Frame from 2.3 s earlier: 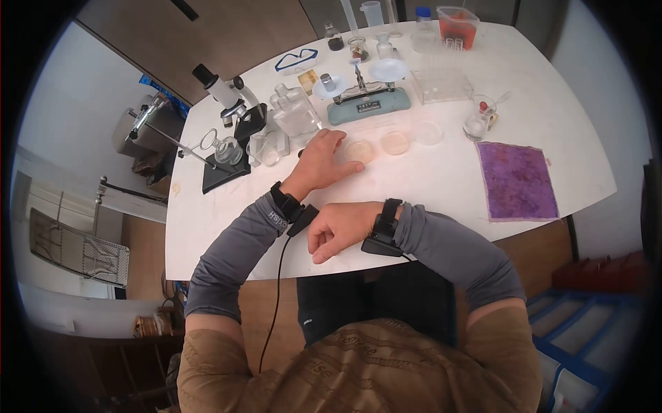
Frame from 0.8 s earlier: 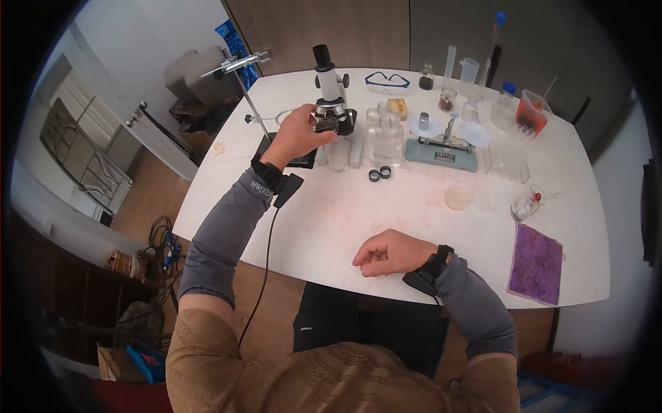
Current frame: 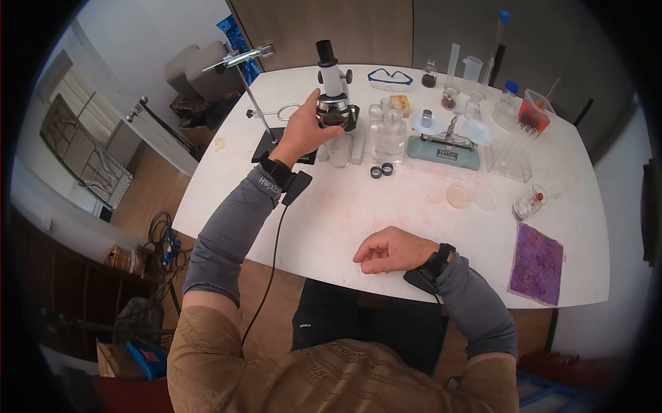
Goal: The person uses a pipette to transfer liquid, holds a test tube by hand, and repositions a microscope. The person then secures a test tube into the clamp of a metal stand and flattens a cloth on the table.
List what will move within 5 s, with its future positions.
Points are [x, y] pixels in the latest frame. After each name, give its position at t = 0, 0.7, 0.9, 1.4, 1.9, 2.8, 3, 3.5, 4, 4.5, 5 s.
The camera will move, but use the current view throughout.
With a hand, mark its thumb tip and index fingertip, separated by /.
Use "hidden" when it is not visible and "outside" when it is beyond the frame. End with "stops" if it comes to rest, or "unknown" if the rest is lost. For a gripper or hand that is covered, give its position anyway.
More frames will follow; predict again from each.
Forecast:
left hand: [341, 133]/[315, 92] [309, 223]/[307, 212] [304, 232]/[301, 220] [305, 236]/[303, 226] stops
right hand: [363, 270]/[359, 262] [365, 262]/[359, 257] [380, 275]/[372, 265] [482, 275]/[479, 272] [471, 275]/[471, 272] stops

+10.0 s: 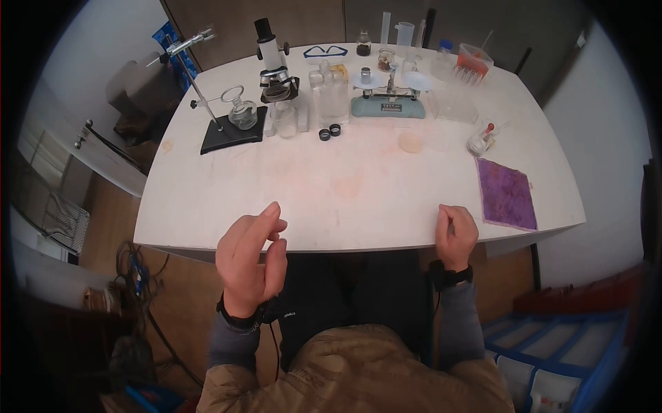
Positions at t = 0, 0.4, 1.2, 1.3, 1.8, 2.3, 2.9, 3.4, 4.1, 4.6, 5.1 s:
left hand: [277, 238]/[277, 207] [326, 406]/outside [318, 339]/[336, 354] [276, 234]/[272, 229] [252, 209]/[253, 206] stops

